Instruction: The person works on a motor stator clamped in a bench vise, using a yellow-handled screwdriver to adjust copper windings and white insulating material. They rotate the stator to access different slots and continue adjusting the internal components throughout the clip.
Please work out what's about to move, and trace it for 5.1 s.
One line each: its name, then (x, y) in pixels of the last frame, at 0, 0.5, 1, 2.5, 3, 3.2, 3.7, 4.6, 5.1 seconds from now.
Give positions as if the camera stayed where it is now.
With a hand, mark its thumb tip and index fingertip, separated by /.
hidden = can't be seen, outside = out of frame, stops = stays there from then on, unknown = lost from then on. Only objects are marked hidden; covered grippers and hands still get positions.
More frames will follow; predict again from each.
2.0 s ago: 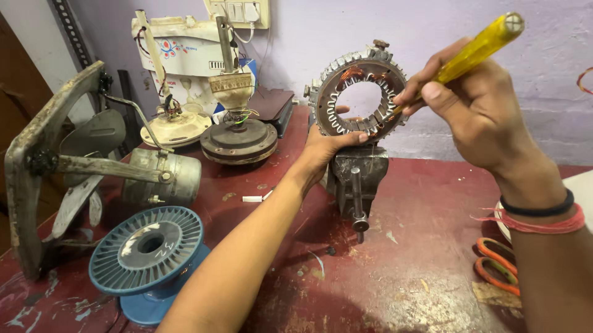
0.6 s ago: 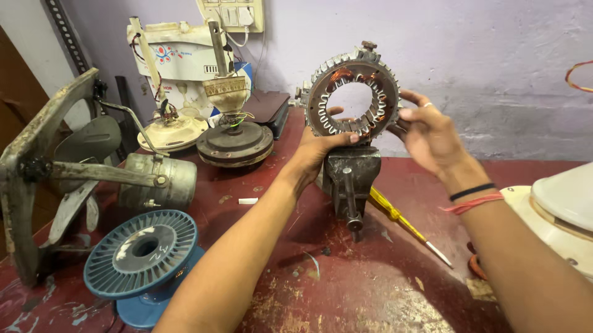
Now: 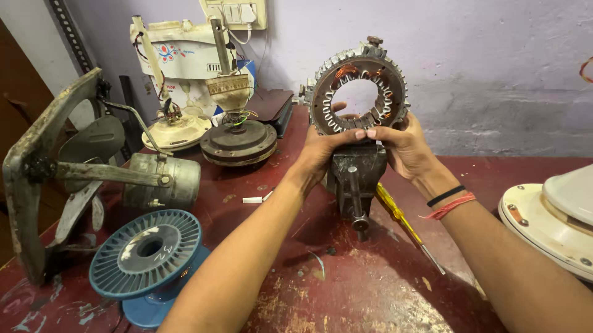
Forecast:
blue spool of copper wire: (154, 268) (154, 268) (154, 268) (283, 258) (276, 192) (234, 132) (178, 66) (251, 131) (199, 153)
left hand: (358, 134)/(343, 105) (360, 138)/(348, 109) (283, 53)/(280, 59) (338, 168)/(297, 195) (286, 49)/(273, 95) (173, 2)/(187, 56) (73, 41)/(83, 60) (185, 5)/(193, 54) (151, 43)/(158, 64)
right hand: (371, 129)/(371, 107) (385, 130)/(375, 111) (419, 153)/(434, 146) (338, 315)/(367, 211) (374, 222)/(360, 226) (379, 215)/(367, 231) (386, 180)/(393, 192) (391, 77)/(360, 128) outside

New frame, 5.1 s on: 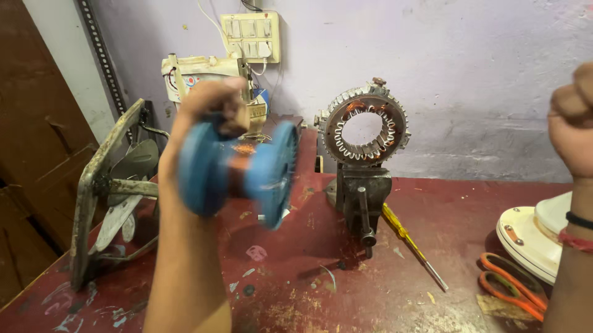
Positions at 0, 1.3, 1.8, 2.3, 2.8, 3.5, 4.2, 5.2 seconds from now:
blue spool of copper wire: (241, 171) (277, 229) (286, 247) (288, 245) (277, 242) (291, 233) stops
left hand: (218, 90)/(221, 105) (311, 185)/(284, 182) (313, 205)/(300, 203) (297, 134)/(296, 133) (324, 134)/(319, 135) (362, 154)/(374, 146) (373, 181)/(376, 139) (373, 182)/(386, 158)

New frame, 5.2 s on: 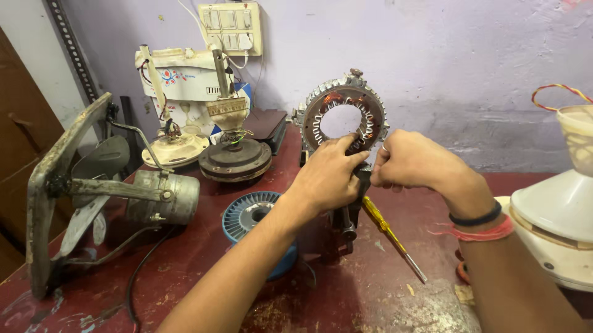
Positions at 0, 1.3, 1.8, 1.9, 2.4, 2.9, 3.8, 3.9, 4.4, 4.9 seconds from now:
left hand: (352, 177)/(365, 152) (340, 163)/(347, 146) (340, 157)/(340, 148) (342, 151)/(340, 144) (352, 152)/(340, 138) (350, 153)/(343, 141) (351, 153)/(345, 138) (350, 153)/(345, 139) (349, 153)/(341, 141) (348, 152)/(338, 135)
right hand: (377, 178)/(387, 182) (380, 148)/(382, 144) (372, 147)/(366, 140) (373, 145)/(367, 138) (372, 145)/(366, 136) (382, 128)/(377, 121) (359, 146)/(358, 124) (360, 147)/(357, 127) (362, 148)/(357, 124) (363, 149)/(355, 121)

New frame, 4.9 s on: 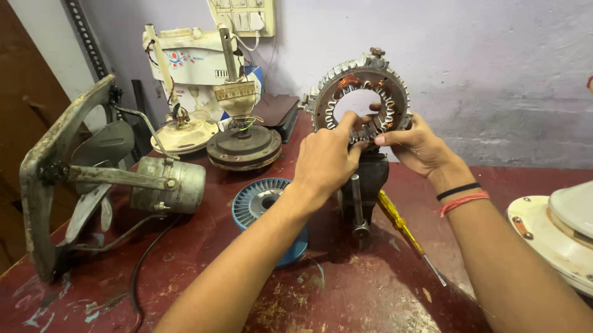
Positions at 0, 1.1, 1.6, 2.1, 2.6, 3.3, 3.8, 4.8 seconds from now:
left hand: (363, 144)/(353, 125) (357, 146)/(352, 131) (359, 145)/(351, 125) (361, 145)/(356, 121) (362, 146)/(350, 123) (361, 146)/(354, 117) (359, 147)/(354, 120) (351, 153)/(351, 125)
right hand: (380, 141)/(372, 109) (391, 138)/(391, 132) (368, 125)/(365, 118) (383, 139)/(381, 128) (371, 133)/(370, 126) (382, 132)/(389, 130) (379, 129)/(392, 131) (403, 112)/(409, 125)

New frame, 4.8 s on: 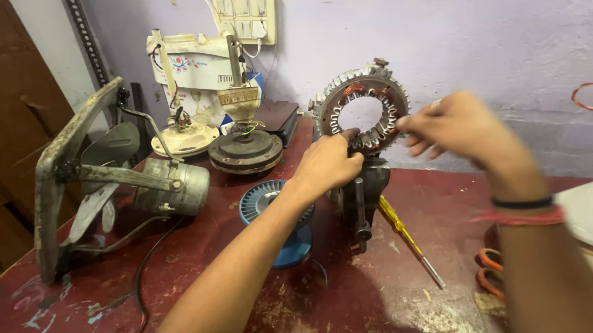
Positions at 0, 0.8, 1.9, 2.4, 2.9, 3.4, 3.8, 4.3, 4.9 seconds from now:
left hand: (354, 157)/(354, 131) (356, 158)/(356, 135) (416, 196)/(395, 200) (419, 155)/(387, 159) (429, 201)/(414, 199) (428, 226)/(409, 220) (422, 256)/(394, 251) (420, 255)/(392, 246) (407, 264)/(386, 258)
right hand: (404, 119)/(409, 132) (423, 93)/(377, 102) (415, 102)/(377, 106) (392, 123)/(377, 117) (391, 132)/(374, 115) (393, 132)/(376, 111) (380, 136)/(377, 114) (371, 146)/(375, 119) (375, 149)/(372, 124)

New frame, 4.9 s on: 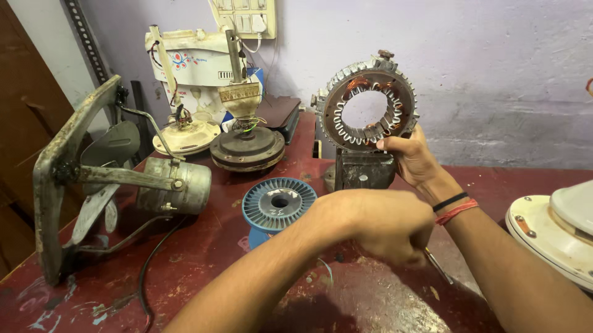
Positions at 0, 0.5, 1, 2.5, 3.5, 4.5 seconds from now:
left hand: (414, 263)/(393, 257) (417, 211)/(421, 206) (378, 142)/(377, 135) (377, 154)/(384, 143) (401, 172)/(381, 173) (447, 232)/(423, 200)
right hand: (380, 143)/(376, 118) (389, 141)/(380, 123) (388, 146)/(383, 124) (395, 138)/(383, 119) (385, 145)/(381, 123) (383, 140)/(379, 119)

